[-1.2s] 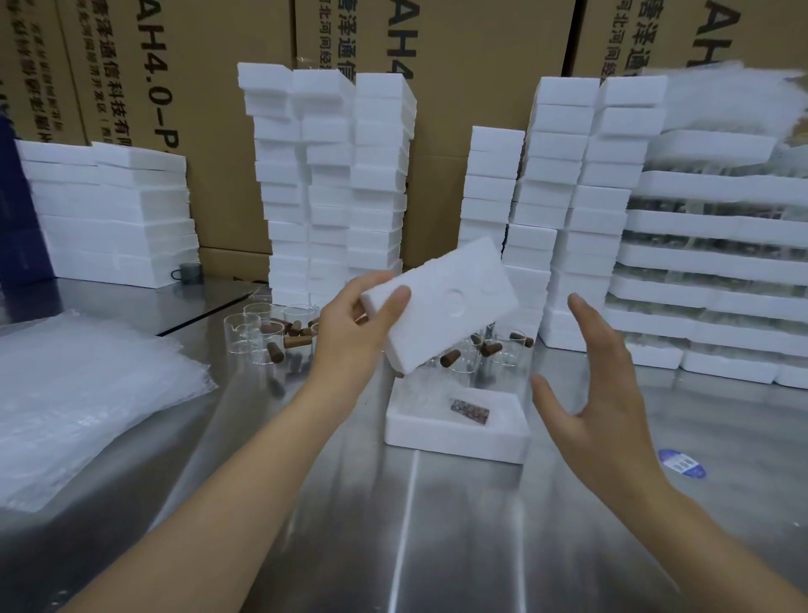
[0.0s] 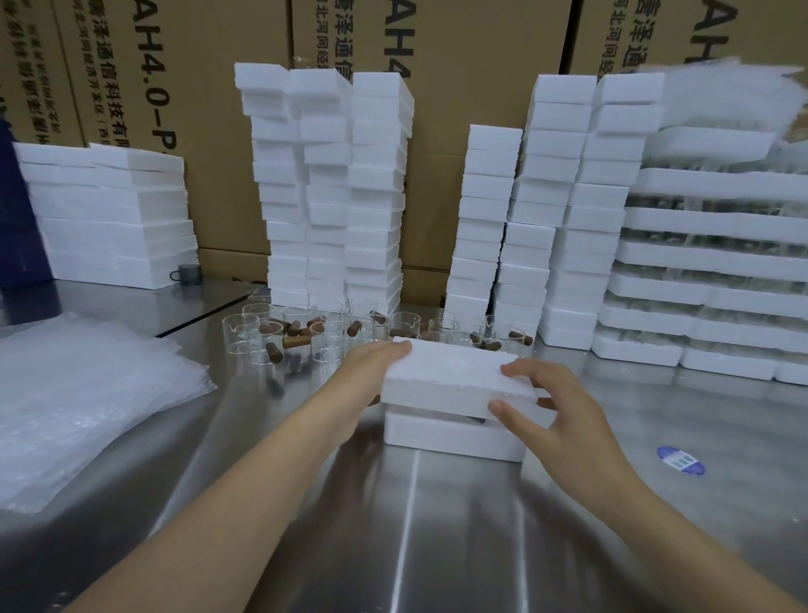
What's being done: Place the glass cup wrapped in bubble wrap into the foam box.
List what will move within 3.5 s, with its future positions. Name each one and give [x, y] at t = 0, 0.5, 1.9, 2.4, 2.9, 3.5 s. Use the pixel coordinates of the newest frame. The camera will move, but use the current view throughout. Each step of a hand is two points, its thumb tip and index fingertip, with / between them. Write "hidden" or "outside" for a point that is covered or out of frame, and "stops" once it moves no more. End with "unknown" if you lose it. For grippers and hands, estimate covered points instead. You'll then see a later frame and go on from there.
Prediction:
white foam lid: [460, 378] [459, 383] [463, 388] [461, 385] [463, 381] [490, 375]
white foam box base: [454, 434] [454, 434] [455, 437] [453, 430] [451, 426] [488, 422]
left hand: [406, 343]/[415, 353] [408, 349]/[412, 361] [405, 356]/[392, 341] [412, 363]/[424, 368] [413, 355]/[423, 356] [459, 362]/[451, 340]
right hand: [497, 406]/[504, 373] [496, 412]/[503, 383] [499, 407]/[497, 383] [492, 419]/[498, 373] [495, 418]/[500, 369] [536, 379]/[549, 338]

